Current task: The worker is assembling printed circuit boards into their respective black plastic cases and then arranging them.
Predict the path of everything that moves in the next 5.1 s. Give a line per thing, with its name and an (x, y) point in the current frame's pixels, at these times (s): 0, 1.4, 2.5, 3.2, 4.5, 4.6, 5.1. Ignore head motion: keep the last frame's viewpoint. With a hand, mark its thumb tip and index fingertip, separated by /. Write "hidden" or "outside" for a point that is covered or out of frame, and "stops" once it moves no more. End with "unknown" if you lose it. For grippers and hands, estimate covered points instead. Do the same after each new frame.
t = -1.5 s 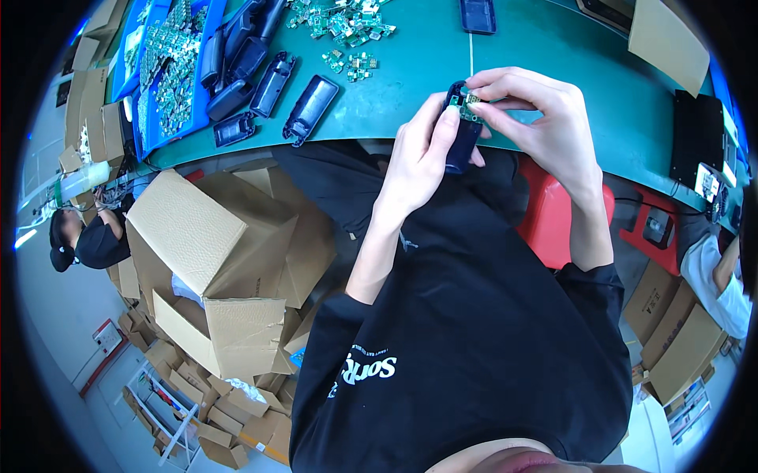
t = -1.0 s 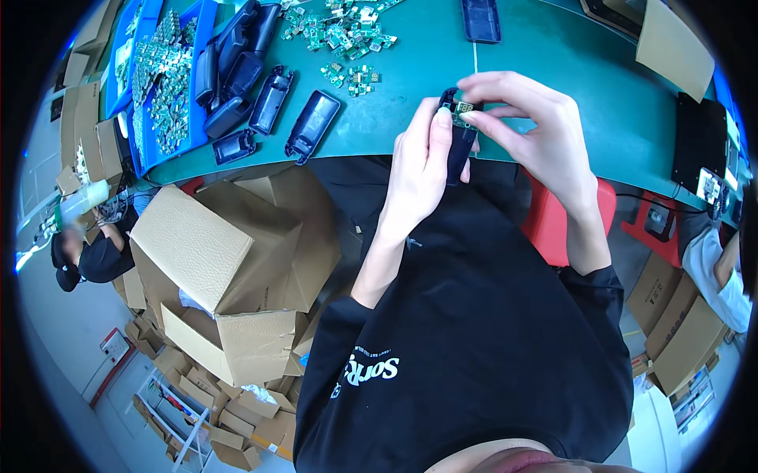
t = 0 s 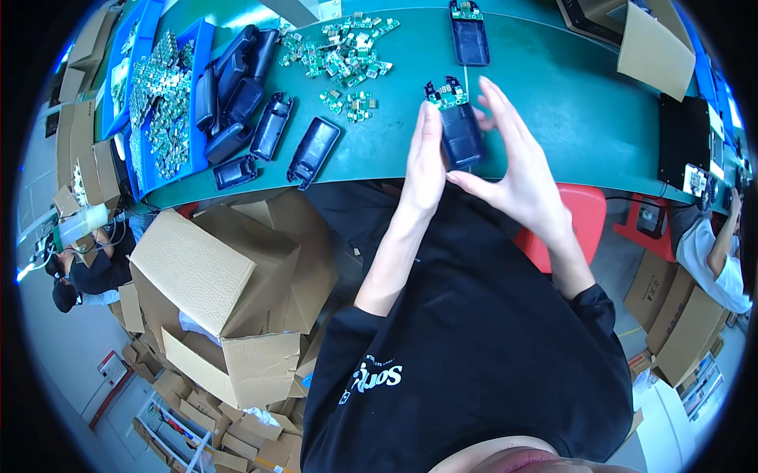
black plastic case: (457, 125) (523, 38) stops
black plastic case: (314, 153) (306, 166) (343, 188) (368, 192) (381, 195) (385, 191) (401, 164)
green circuit board: (448, 97) (514, 15) stops
green circuit board: hidden hidden (380, 117) (334, 182) (359, 182) (365, 176) (382, 142)
left hand: (429, 103)/(465, 103) (325, 189)/(287, 166) (283, 193)/(335, 149) (323, 170)/(387, 155) (352, 162)/(392, 133) (356, 160)/(397, 133) (366, 132)/(416, 121)
right hand: (465, 151)/(480, 84) (476, 57)/(488, 27) (400, 117)/(399, 99) (373, 161)/(364, 148) (402, 174)/(374, 135) (406, 170)/(380, 130) (414, 194)/(379, 120)

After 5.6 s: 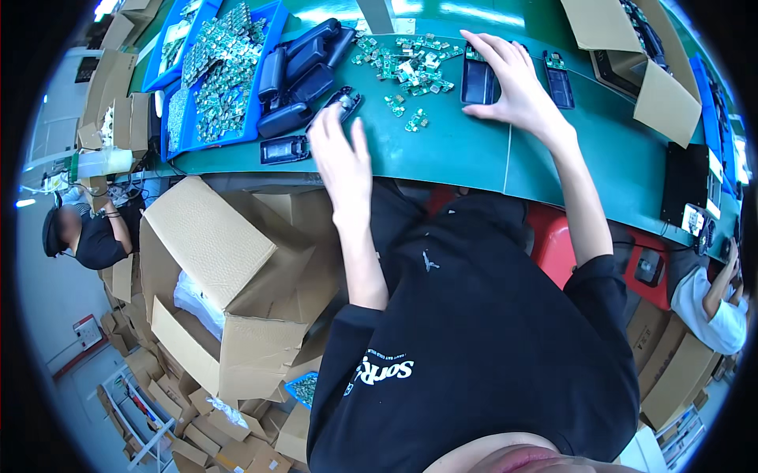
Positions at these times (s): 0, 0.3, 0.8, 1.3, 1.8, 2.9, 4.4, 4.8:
black plastic case: (339, 109) (333, 111) (361, 148) hidden hidden hidden (394, 208) (408, 241)
green circuit board: hidden hidden hidden (442, 126) (432, 124) (443, 186) (414, 206) (415, 225)
left hand: (361, 121)/(343, 105) (340, 125)/(322, 108) (330, 150)/(326, 128) (427, 187)/(423, 178) (406, 215)/(407, 210) (412, 194)/(413, 195) (396, 204)/(396, 194) (416, 231)/(413, 213)
right hand: (473, 104)/(467, 34) (456, 89)/(450, 38) (414, 141)/(427, 135) (426, 131)/(438, 129) (430, 132)/(434, 117) (436, 180)/(443, 182) (411, 208)/(417, 203) (427, 233)/(425, 223)

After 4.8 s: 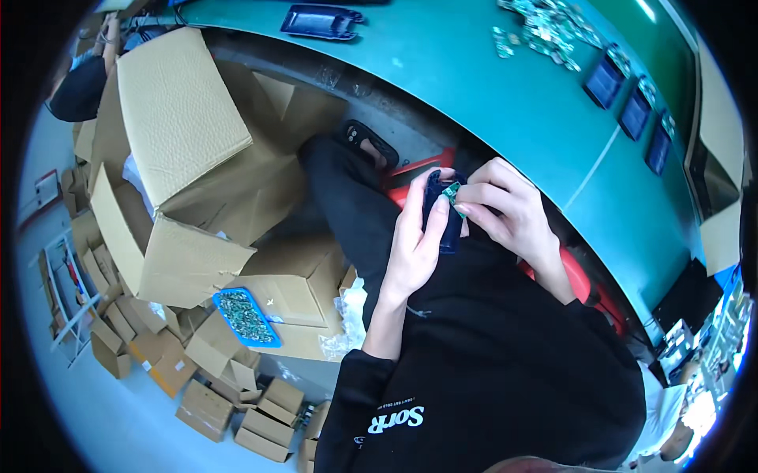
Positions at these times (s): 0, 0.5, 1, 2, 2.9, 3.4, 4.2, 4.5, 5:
black plastic case: (444, 213) (581, 258) (607, 225) (629, 210) (593, 146) (612, 141) (646, 133) stops
black plastic case: (322, 22) (322, 22) (322, 22) (322, 22) (322, 22) (331, 26) (383, 58) (451, 76) (486, 109)
green circuit board: (451, 192) (560, 235) (593, 201) (606, 181) (580, 114) (609, 116) (626, 122) stops
green circuit board: hidden hidden hidden hidden hidden (506, 47) (493, 55) (506, 75) (541, 111)
left hand: (449, 200)/(453, 175) (530, 229)/(532, 186) (548, 201)/(555, 172) (554, 156)/(567, 160) (533, 95)/(548, 94) (332, 41)/(327, 18) (402, 42)/(405, 40) (480, 65)/(479, 58) (501, 80)/(510, 79)
right hand: (460, 208)/(465, 197) (535, 225)/(552, 211) (560, 202)/(581, 195) (573, 192)/(585, 148) (523, 179)/(583, 100) (561, 152)/(607, 102) (495, 62)/(501, 44) (514, 94)/(509, 62) (555, 129)/(539, 86)

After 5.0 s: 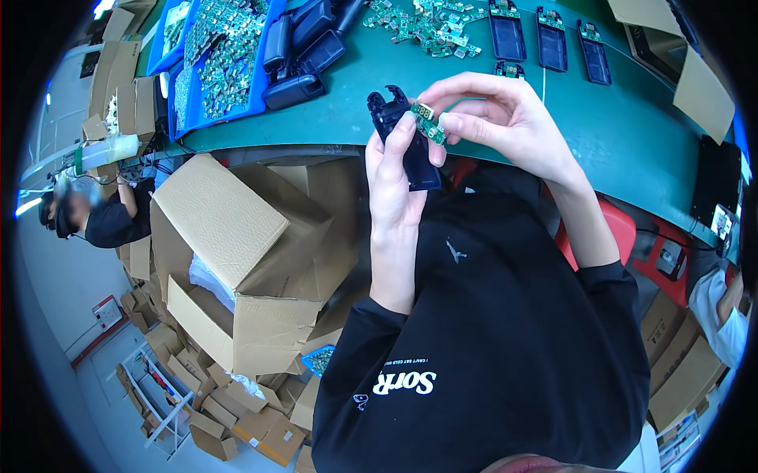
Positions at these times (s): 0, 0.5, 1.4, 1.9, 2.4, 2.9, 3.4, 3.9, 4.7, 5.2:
black plastic case: (405, 140) (417, 143) (443, 152) (455, 153) (462, 153) (473, 152) (471, 155) (467, 153) (476, 142) (515, 141)
green circuit board: (429, 123) (495, 100) (463, 124) (459, 129) (458, 125) (468, 126) (464, 129) (464, 126) (477, 117) (503, 110)
left hand: (403, 114)/(416, 104) (413, 126)/(417, 96) (431, 126)/(444, 101) (452, 135)/(454, 98) (451, 133)/(468, 106) (457, 132)/(473, 105) (454, 132)/(474, 109) (435, 125)/(470, 107) (444, 115)/(470, 95) (474, 108)/(493, 90)
right hand: (449, 126)/(423, 103) (485, 106)/(467, 84) (475, 125)/(473, 105) (477, 123)/(476, 104) (477, 127)/(475, 111) (482, 132)/(483, 117) (479, 135)/(481, 118) (485, 141)/(458, 96) (490, 148)/(484, 84) (495, 179)/(495, 91)

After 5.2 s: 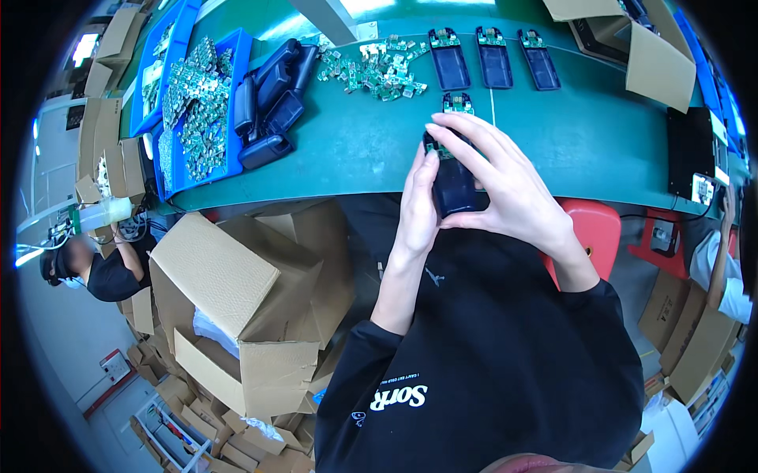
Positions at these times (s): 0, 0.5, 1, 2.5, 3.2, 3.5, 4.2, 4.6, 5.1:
black plastic case: (455, 177) (496, 135) stops
black plastic case: (265, 151) (265, 151) (269, 151) (400, 187) (400, 191) (400, 191) (498, 169) (536, 141) (527, 144)
black plastic case: hidden hidden (282, 140) (288, 156) (288, 156) (288, 156) (288, 156) (288, 156) (297, 162)
green circuit board: (442, 149) (500, 107) stops
green circuit board: hidden hidden hidden (401, 161) (402, 162) (403, 162) (503, 140) (544, 116) (541, 115)
left hand: (423, 146)/(443, 123) (383, 135)/(360, 114) (284, 158)/(260, 138) (408, 174)/(409, 143) (386, 170)/(410, 155) (385, 171)/(412, 157) (471, 156)/(481, 146) (315, 152)/(291, 151) (294, 161)/(271, 154)
right hand: (454, 209)/(437, 129) (504, 178)/(495, 94) (472, 131)/(461, 72) (412, 157)/(410, 142) (418, 163)/(401, 129) (429, 170)/(401, 131) (510, 160)/(501, 111) (547, 125)/(544, 96) (469, 99)/(464, 72)

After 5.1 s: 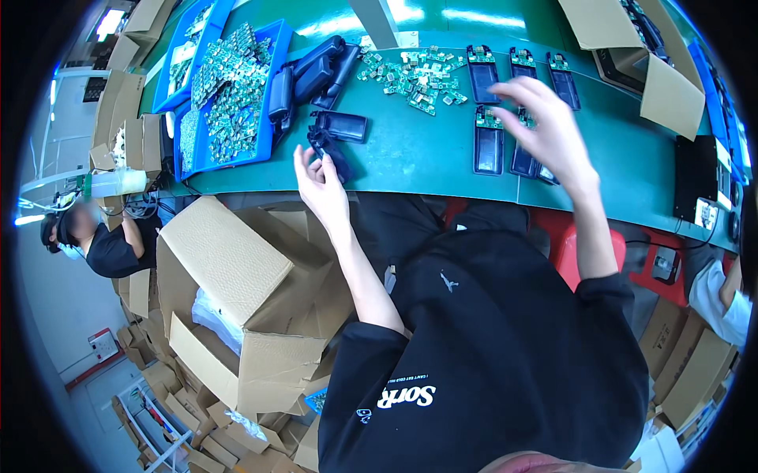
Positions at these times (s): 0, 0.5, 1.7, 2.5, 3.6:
black plastic case: (330, 155) (375, 184) (440, 187) (445, 191) (593, 163)
green circuit board: hidden (446, 94) (435, 163) (445, 169) (599, 144)
left hand: (325, 155)/(302, 145) (370, 172)/(370, 159) (436, 174)/(441, 149) (429, 174)/(447, 156) (353, 134)/(337, 119)
right hand: (502, 114)/(500, 90) (453, 99)/(447, 85) (449, 164)/(448, 150) (465, 176)/(443, 137) (599, 153)/(601, 129)

